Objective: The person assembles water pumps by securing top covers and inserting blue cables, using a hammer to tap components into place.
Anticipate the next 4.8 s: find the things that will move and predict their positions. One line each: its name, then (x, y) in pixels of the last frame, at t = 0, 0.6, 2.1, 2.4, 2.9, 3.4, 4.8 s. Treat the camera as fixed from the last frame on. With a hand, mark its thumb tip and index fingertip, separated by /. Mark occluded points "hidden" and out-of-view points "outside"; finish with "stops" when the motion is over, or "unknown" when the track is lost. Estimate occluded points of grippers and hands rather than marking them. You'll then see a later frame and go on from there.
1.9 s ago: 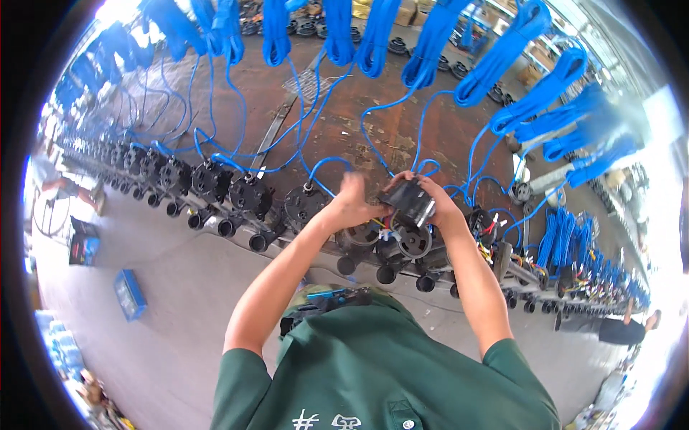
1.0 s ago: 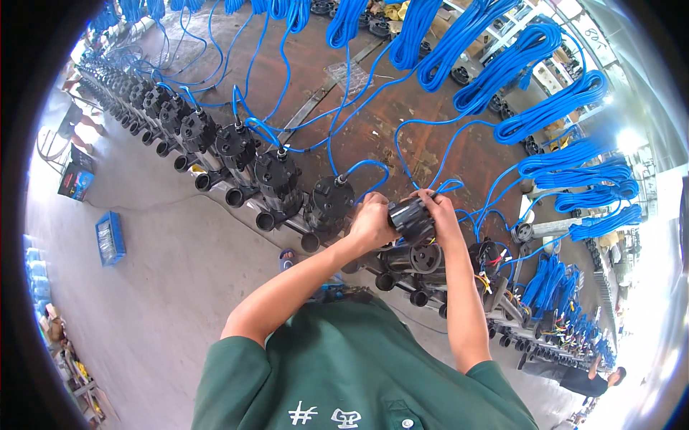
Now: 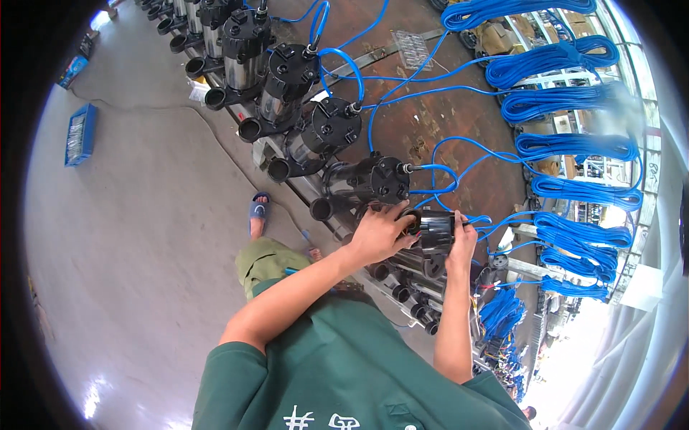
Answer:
black pump top cover with blue cable: (435, 231) (424, 228) (397, 227) (399, 232) (399, 231) (400, 230) (408, 236)
steel hammer: (473, 311) (473, 311) (473, 311) (473, 311) (460, 320) (437, 301) (477, 258)
left hand: (410, 241)/(411, 218) (397, 236)/(397, 203) (380, 241)/(374, 217) (416, 237)/(412, 214) (415, 235)/(409, 212) (415, 236)/(411, 213) (408, 257)/(419, 212)
right hand: (458, 212)/(448, 213) (449, 212)/(442, 213) (423, 215)/(422, 213) (458, 276)/(460, 269) (461, 333)/(471, 326) (437, 308)/(437, 307) (448, 265)/(448, 261)

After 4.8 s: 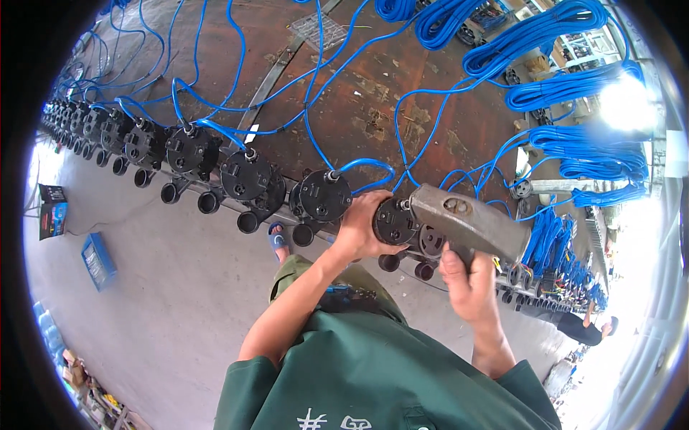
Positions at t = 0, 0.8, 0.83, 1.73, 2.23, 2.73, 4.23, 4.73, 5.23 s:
black pump top cover with blue cable: (395, 221) (392, 220) (388, 222) (363, 230) (363, 230) (382, 221) (399, 220) stops
steel hammer: (467, 224) (460, 228) (432, 224) (458, 267) (429, 280) (403, 230) (479, 320) (493, 294) (387, 307)
left hand: (401, 245)/(392, 195) (398, 245)/(391, 196) (397, 245)/(391, 197) (363, 261)/(355, 253) (345, 271)/(331, 235) (385, 244)/(380, 195) (342, 287)/(336, 278) (405, 276)/(398, 273) (346, 257)/(326, 242)
right hand: (427, 252)/(432, 243) (429, 248)/(433, 247) (416, 247)/(423, 243) (442, 287)/(447, 292) (415, 305)/(420, 313) (404, 264)/(412, 267) (457, 327)/(455, 339) (489, 303)/(495, 302) (398, 317)/(415, 296)

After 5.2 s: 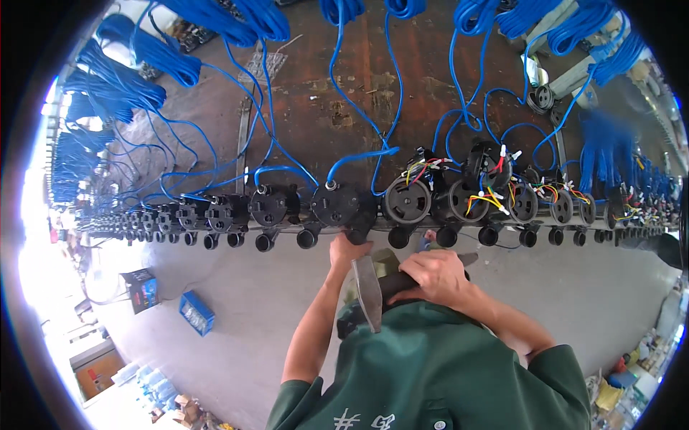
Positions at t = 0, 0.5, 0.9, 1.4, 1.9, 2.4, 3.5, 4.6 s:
black pump top cover with blue cable: (423, 170) (423, 170) (423, 170) (423, 170) (418, 167) (408, 132) (450, 153) (445, 181)
steel hammer: (374, 289) (408, 285) (452, 291) (560, 256) (560, 209) (566, 207) stops
left hand: (370, 246)/(351, 236) (367, 255)/(353, 246) (328, 258)/(333, 260) (393, 221)/(396, 227) (416, 163)/(408, 168) (396, 134)/(397, 112) (443, 189)/(428, 189) (434, 211)/(391, 178)
right hand: (394, 298)/(409, 272) (415, 296)/(431, 282) (446, 304)/(449, 300) (550, 268)/(553, 280) (563, 226)/(575, 222) (458, 193)/(456, 186) (446, 123)/(429, 131) (446, 153)/(438, 156)

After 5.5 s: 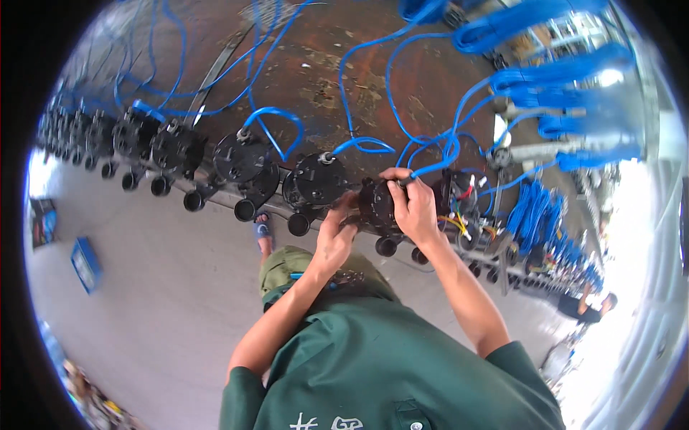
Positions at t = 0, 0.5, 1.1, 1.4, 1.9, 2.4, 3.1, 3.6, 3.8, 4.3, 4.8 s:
steel hammer: (501, 247) (501, 247) (501, 247) (501, 247) (500, 284) (464, 257) (465, 214) (449, 210) (436, 222) (408, 204) (447, 212)
left hand: (354, 227)/(355, 196) (382, 201)/(365, 165) (381, 210)/(368, 180) (391, 213)/(375, 185) (386, 211)/(374, 187) (390, 210)/(381, 185) (391, 216)/(377, 177) (395, 233)/(383, 181) (398, 233)/(388, 182) (396, 233)/(386, 183) (389, 233)/(378, 180)
right hand: (392, 182)/(388, 178) (380, 186)/(383, 180) (389, 196)/(392, 184) (513, 259)/(521, 254) (482, 289)/(477, 296) (446, 269)/(446, 269) (451, 242)/(456, 238) (437, 244)/(440, 236) (430, 244)/(441, 235) (403, 231)/(413, 230) (441, 239)/(436, 252)

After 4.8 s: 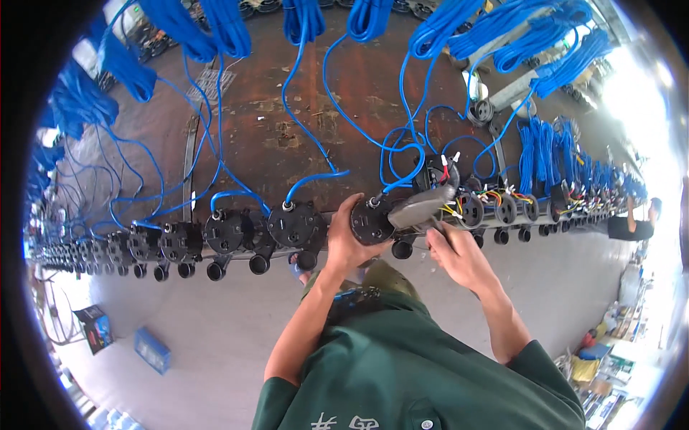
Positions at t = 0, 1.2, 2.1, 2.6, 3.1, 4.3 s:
black pump top cover with blue cable: (437, 175) (437, 175) (437, 175) (413, 179) (455, 175) (436, 199)
steel hammer: (424, 205) (429, 273) (497, 272) (493, 215) (523, 214) (523, 214)
left hand: (387, 241)/(357, 197) (381, 262)/(372, 260) (358, 270)/(347, 275) (396, 176)/(389, 178) (437, 174)/(449, 158) (425, 214)/(389, 191)
right hand: (429, 234)/(433, 246) (419, 293)/(430, 296) (498, 278)/(506, 275) (515, 227)/(523, 212) (455, 136)/(444, 168) (443, 167)/(440, 175)

